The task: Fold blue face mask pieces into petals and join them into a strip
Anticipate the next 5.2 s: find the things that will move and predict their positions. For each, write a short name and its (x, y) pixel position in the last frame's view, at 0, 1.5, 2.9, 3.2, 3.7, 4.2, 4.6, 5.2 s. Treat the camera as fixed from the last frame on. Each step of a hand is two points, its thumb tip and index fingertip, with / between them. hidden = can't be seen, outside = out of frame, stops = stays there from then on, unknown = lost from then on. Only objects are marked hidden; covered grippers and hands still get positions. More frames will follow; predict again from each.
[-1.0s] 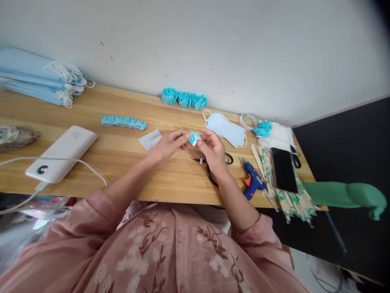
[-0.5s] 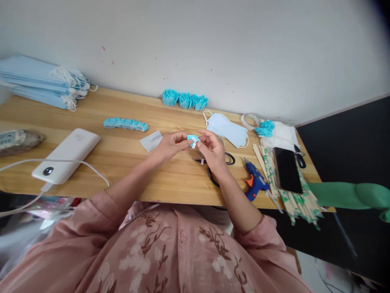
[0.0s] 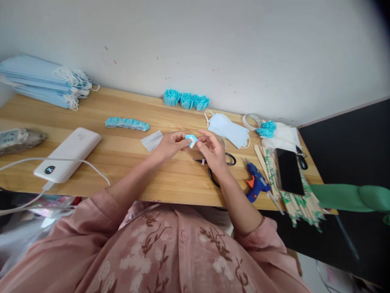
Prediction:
left hand: (193, 141)/(187, 145) (192, 142)/(189, 145) (190, 136)/(186, 143) (190, 135)/(187, 142) (194, 138)/(195, 143) (196, 142)/(194, 144) (194, 142)/(192, 144) (194, 143)/(190, 145)
right hand: (198, 142)/(198, 132) (198, 144)/(195, 146) (200, 146)/(196, 137) (195, 147)/(191, 144) (200, 142)/(199, 143) (199, 142)/(199, 144) (202, 142)/(197, 138) (200, 142)/(196, 143)

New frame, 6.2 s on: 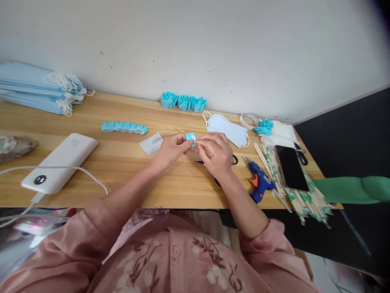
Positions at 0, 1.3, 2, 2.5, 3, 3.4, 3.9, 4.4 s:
small folded blue mask piece: (191, 138) (191, 137) (198, 140) (197, 140) (202, 138) (198, 138) (199, 138) (197, 142)
right hand: (201, 144)/(194, 144) (201, 147)/(193, 143) (201, 144)/(202, 129) (203, 141)/(201, 127) (203, 141)/(203, 125) (204, 139)/(203, 126) (200, 143)/(200, 128) (201, 141)/(200, 130)

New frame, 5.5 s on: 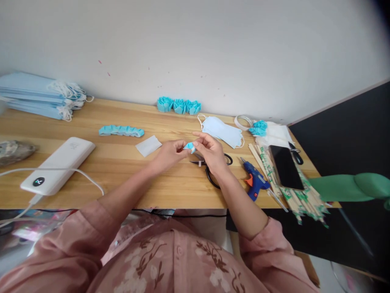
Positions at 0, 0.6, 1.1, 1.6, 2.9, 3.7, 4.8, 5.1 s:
small folded blue mask piece: (190, 146) (192, 149) (189, 141) (191, 141) (187, 142) stops
left hand: (191, 150)/(183, 155) (192, 151)/(182, 156) (187, 140)/(182, 144) (188, 142)/(181, 147) (190, 144)/(185, 149) (186, 145)/(182, 148) stops
right hand: (193, 143)/(192, 134) (197, 138)/(194, 134) (193, 143)/(193, 132) (191, 146)/(191, 132) (191, 145)/(192, 134) (191, 145)/(187, 145) (192, 146)/(188, 147) (193, 145)/(190, 147)

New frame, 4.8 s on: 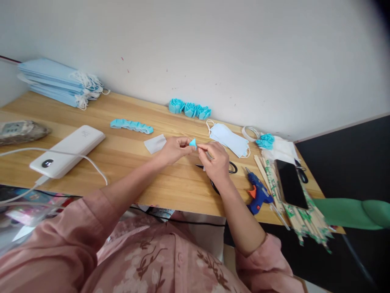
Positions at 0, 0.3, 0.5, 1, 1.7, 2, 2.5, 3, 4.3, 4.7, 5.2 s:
right hand: (200, 148)/(196, 149) (202, 148)/(198, 150) (203, 147)/(199, 149) (213, 143)/(206, 139) (203, 174)/(194, 178) (180, 210)/(177, 211) (205, 146)/(202, 143) (201, 150)/(200, 153) (199, 147)/(202, 134) (203, 150)/(205, 132) (204, 149)/(201, 134)

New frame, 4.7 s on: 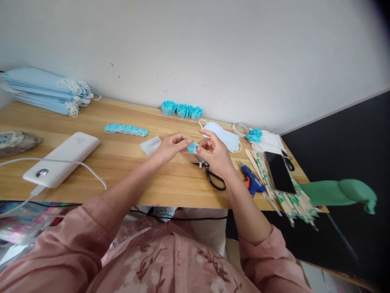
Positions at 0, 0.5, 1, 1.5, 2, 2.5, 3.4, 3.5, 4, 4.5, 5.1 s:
small folded blue mask piece: (193, 147) (191, 149) (193, 140) (190, 141) (188, 139) (187, 138) (188, 139) (188, 139) (188, 139) (194, 145) (195, 142)
left hand: (193, 140)/(191, 145) (189, 143)/(184, 149) (195, 141)/(189, 148) (193, 143)/(188, 147) (190, 141)/(185, 146) (188, 142)/(183, 146) (189, 143)/(183, 147) (189, 143)/(183, 147) (189, 142)/(183, 147) (194, 145)/(190, 151) (194, 147)/(188, 149)
right hand: (197, 148)/(198, 131) (198, 147)/(195, 133) (199, 141)/(200, 128) (196, 142)/(197, 129) (195, 147)/(192, 148) (192, 147)/(191, 147) (193, 147)/(191, 151) (193, 148)/(191, 151) (197, 146)/(194, 144) (200, 145)/(200, 137) (202, 145)/(197, 136)

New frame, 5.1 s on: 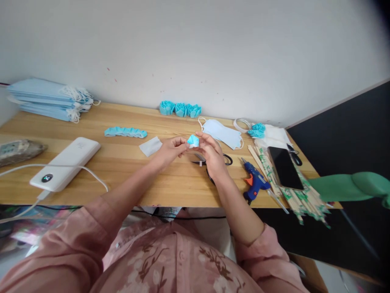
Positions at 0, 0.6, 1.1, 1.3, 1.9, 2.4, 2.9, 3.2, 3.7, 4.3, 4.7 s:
left hand: (192, 146)/(187, 149) (191, 149)/(189, 152) (191, 145)/(187, 151) (186, 139)/(184, 145) (192, 144)/(189, 148) stops
right hand: (201, 143)/(196, 134) (199, 143)/(199, 136) (208, 139)/(205, 134) (200, 144)/(198, 148) (194, 146)/(193, 150) (195, 148)/(193, 152) (195, 148)/(193, 152) (195, 148)/(193, 152) (197, 147)/(193, 151) (194, 146)/(191, 147) (196, 146)/(193, 147)

